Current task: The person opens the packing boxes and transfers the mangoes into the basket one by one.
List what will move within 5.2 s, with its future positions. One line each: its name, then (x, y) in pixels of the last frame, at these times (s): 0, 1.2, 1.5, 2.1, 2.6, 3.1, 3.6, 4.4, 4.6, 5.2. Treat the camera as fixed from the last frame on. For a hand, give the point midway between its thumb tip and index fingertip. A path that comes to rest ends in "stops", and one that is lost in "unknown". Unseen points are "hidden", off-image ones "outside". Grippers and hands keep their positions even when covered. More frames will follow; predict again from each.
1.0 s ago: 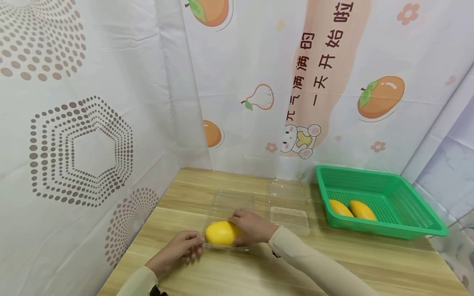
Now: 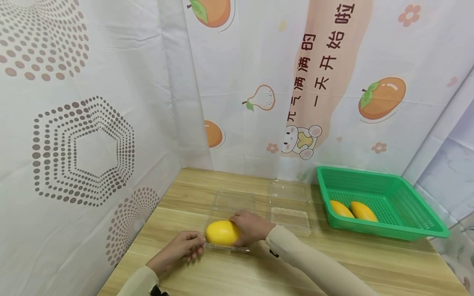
large yellow mango: (224, 233) (230, 220) (232, 217) (241, 210) (252, 204) (261, 200) (272, 196) (287, 188) (290, 186) (306, 183)
right hand: (229, 238) (234, 225) (237, 223) (245, 214) (256, 210) (265, 207) (274, 203) (290, 196) (293, 195) (309, 191)

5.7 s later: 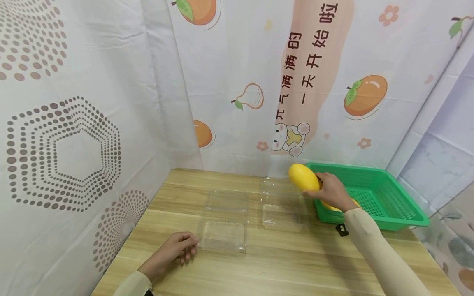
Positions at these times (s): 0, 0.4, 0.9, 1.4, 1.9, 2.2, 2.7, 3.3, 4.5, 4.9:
large yellow mango: (304, 178) (314, 179) (326, 179) (341, 180) (350, 182) (356, 185) (365, 188) (372, 193) (370, 200) (369, 203)
right hand: (308, 187) (317, 188) (330, 192) (345, 194) (352, 196) (359, 199) (369, 204) (377, 208) (378, 214) (377, 216)

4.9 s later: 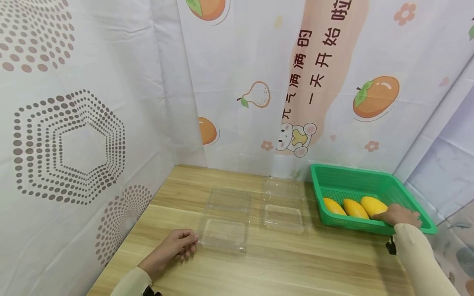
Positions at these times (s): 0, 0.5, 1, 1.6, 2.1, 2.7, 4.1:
left hand: (195, 244) (195, 244) (195, 244) (195, 245) (195, 246) (196, 245) (200, 232)
right hand: (383, 221) (382, 213) (354, 198) (315, 203) (290, 215) (264, 232) (253, 232)

